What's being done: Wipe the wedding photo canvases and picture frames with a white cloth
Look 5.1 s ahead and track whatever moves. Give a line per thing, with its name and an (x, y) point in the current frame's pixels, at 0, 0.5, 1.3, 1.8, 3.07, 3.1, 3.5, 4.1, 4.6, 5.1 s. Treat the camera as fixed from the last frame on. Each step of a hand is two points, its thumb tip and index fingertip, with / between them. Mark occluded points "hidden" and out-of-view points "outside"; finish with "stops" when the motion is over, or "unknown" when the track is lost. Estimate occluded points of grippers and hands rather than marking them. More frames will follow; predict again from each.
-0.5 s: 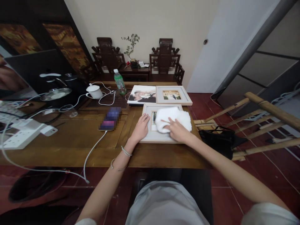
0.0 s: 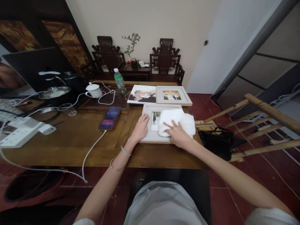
white cloth: (176, 123) (161, 119) (189, 109) (192, 118) (174, 130) (179, 130) (191, 119) (181, 118) (173, 120) (176, 113)
left hand: (145, 124)/(152, 117) (146, 118)/(148, 112) (145, 124)/(150, 116) (145, 125)/(151, 117) (147, 122)/(151, 118) stops
right hand: (174, 135)/(163, 131) (153, 130)/(149, 128) (184, 117)/(179, 117) (190, 128)/(182, 127) (168, 141)/(162, 142) (172, 142)/(166, 142) (189, 129)/(181, 128) (179, 129)/(170, 126) (174, 131)/(161, 129) (176, 124)/(165, 121)

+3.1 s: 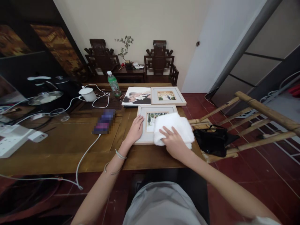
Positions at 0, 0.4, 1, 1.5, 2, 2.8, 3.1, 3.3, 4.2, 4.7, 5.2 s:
white cloth: (173, 130) (185, 118) (176, 118) (167, 120) (171, 113) (171, 106) (170, 130) (163, 135) (156, 131) (157, 105) (183, 110)
left hand: (143, 123)/(146, 119) (142, 123)/(147, 119) (141, 123)/(147, 118) (142, 124)/(146, 119) (142, 123)/(146, 118) (142, 123)/(146, 118) (142, 123)/(146, 118) (142, 123)/(147, 118) (139, 118)/(144, 113) (144, 123)/(147, 116) (141, 125)/(147, 119)
right hand: (167, 142)/(162, 142) (184, 128)/(177, 128) (174, 128)/(166, 127) (169, 131)/(157, 129) (171, 124)/(160, 121) (169, 117)/(160, 113) (170, 141)/(157, 141) (165, 146)/(151, 146) (155, 143)/(144, 144) (152, 114)/(149, 114) (181, 120)/(175, 120)

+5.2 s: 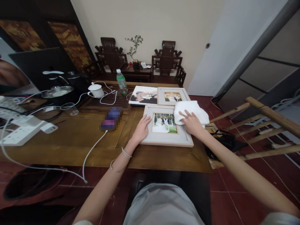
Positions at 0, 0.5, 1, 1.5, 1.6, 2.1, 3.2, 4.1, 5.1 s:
white cloth: (190, 113) (190, 125) (191, 124) (185, 125) (182, 117) (182, 124) (179, 121) (168, 107) (191, 119)
right hand: (187, 123)/(181, 122) (188, 136)/(177, 132) (189, 133)/(179, 129) (184, 137)/(172, 134) (180, 126)/(170, 123) (181, 137)/(171, 133) (178, 133)/(167, 130) (163, 115)/(158, 113) (191, 129)/(180, 127)

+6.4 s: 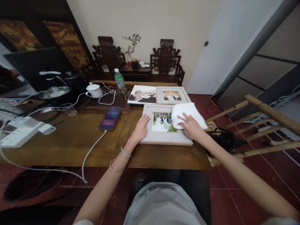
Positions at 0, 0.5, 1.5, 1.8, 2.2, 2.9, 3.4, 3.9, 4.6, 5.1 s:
white cloth: (188, 116) (188, 117) (181, 108) (185, 130) (174, 116) (172, 133) (172, 110) (165, 131) (163, 128) (168, 132)
left hand: (145, 125)/(152, 119) (145, 125)/(152, 119) (145, 124)/(152, 119) (145, 124)/(152, 118) (145, 124)/(152, 119) (146, 124)/(152, 119) (145, 124)/(152, 118) (147, 119)/(148, 113) (147, 118)/(150, 114) (148, 121)/(151, 116)
right hand: (188, 128)/(178, 125) (189, 128)/(178, 124) (179, 118)/(171, 115) (185, 141)/(173, 141) (174, 127)/(162, 123) (178, 143)/(163, 146) (170, 121)/(160, 117) (168, 143)/(153, 144) (164, 140)/(151, 140) (165, 145)/(154, 144)

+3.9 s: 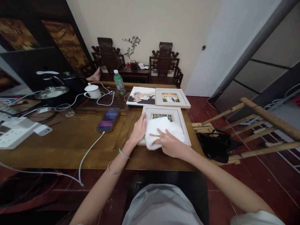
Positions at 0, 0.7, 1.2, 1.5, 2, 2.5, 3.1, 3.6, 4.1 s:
white cloth: (164, 133) (161, 129) (166, 133) (162, 133) (187, 137) (193, 137) (163, 109) (177, 107) (188, 136)
left hand: (146, 120)/(147, 114) (146, 120)/(149, 115) (147, 123)/(150, 117) (148, 122)/(150, 118) (147, 125)/(151, 118) (146, 126)/(151, 119) (146, 125)/(152, 119) (144, 127)/(151, 119) (144, 127)/(150, 119)
right hand: (166, 145)/(152, 145) (162, 142)/(150, 141) (163, 146)/(153, 145) (161, 147)/(150, 146) (185, 151)/(172, 148) (190, 151)/(177, 147) (161, 118)/(153, 115) (174, 114)/(167, 113) (194, 149)/(178, 149)

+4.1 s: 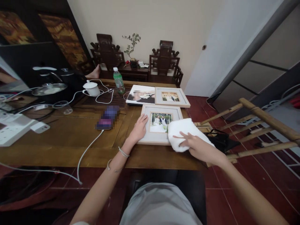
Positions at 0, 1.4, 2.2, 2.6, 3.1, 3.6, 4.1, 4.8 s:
white cloth: (187, 135) (175, 107) (164, 120) (167, 117) (160, 116) (157, 104) (188, 111) (182, 107)
left hand: (144, 125)/(150, 117) (143, 125)/(150, 118) (144, 124)/(150, 117) (145, 123)/(150, 117) (148, 119)/(148, 113) (147, 123)/(151, 119) (144, 124)/(150, 117) (144, 124)/(150, 118)
right hand: (193, 148)/(177, 147) (173, 117)/(163, 112) (163, 130)/(153, 128) (167, 124)/(157, 122) (157, 127)/(148, 126) (154, 113)/(147, 111) (186, 120)/(178, 120) (180, 116)/(173, 112)

